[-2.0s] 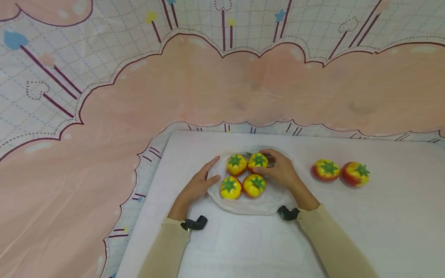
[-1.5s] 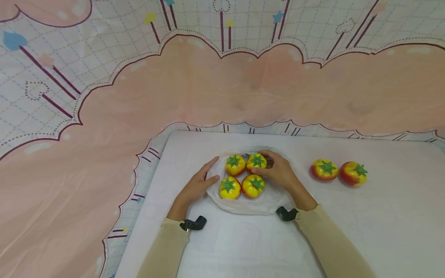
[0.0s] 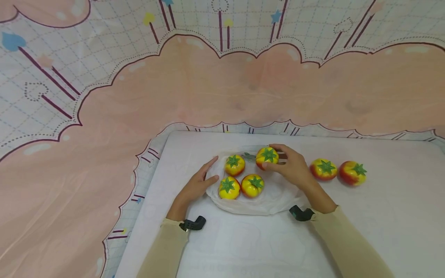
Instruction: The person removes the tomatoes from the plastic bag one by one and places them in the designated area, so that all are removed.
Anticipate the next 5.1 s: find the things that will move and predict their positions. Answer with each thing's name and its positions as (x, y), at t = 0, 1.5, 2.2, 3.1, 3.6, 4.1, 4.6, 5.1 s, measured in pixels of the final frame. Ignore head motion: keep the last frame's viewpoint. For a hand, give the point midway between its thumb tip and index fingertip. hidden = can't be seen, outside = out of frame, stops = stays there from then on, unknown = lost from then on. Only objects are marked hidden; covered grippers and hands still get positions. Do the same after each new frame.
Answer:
yellow-red tomato: (267, 159) (285, 158) (295, 159) (310, 160) (318, 159) (328, 158) (339, 158) (349, 158)
right hand: (261, 155) (279, 153) (290, 154) (304, 154) (312, 153) (323, 153) (336, 153) (346, 152)

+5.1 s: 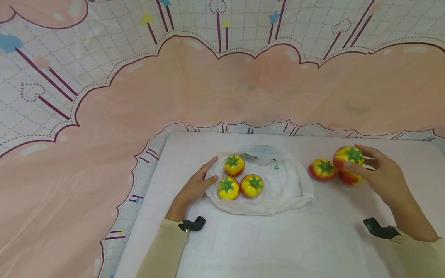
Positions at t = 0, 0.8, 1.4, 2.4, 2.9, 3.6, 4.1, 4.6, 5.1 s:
yellow-red tomato: (348, 159) (366, 159) (379, 163) (382, 171) (379, 172) stops
right hand: (346, 152) (366, 153) (382, 157) (384, 165) (380, 166) (379, 166) (378, 166) (378, 166) (387, 165)

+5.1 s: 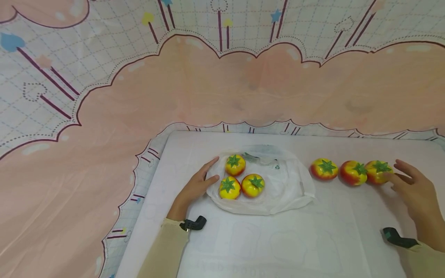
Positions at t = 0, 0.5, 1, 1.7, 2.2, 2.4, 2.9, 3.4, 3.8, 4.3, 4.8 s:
right hand: (390, 164) (388, 156) (357, 150) (316, 152) (295, 157) (287, 160) (271, 165) (261, 170) (253, 175) (247, 181) (245, 184)

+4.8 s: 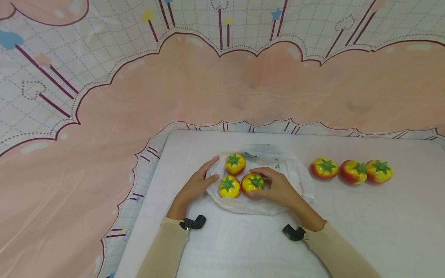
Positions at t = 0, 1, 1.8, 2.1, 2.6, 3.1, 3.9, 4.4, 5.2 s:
yellow-red tomato: (252, 184) (253, 184) (254, 183) (256, 181) (261, 180) (268, 178) (283, 176) (293, 176) (311, 179)
right hand: (245, 183) (245, 183) (247, 182) (249, 181) (254, 178) (262, 176) (277, 174) (287, 173) (305, 176)

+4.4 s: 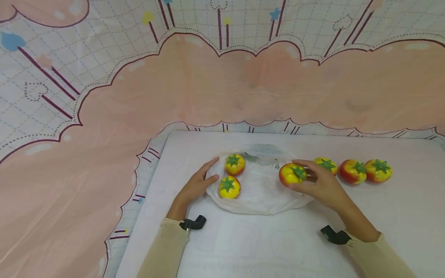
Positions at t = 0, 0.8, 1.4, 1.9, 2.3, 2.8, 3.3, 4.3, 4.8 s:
yellow-red tomato: (293, 175) (311, 178) (321, 178) (329, 180) (333, 182) (335, 185) (335, 188) (334, 190) (332, 194)
right hand: (286, 173) (304, 175) (316, 176) (323, 178) (327, 179) (328, 182) (329, 185) (327, 188) (326, 191)

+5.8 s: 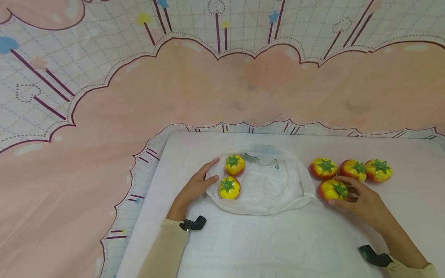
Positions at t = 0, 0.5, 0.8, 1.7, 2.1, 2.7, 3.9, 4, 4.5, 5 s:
right hand: (326, 189) (327, 188) (329, 189) (334, 181) (326, 177) (306, 171) (271, 175) (268, 176) (254, 182) (245, 184)

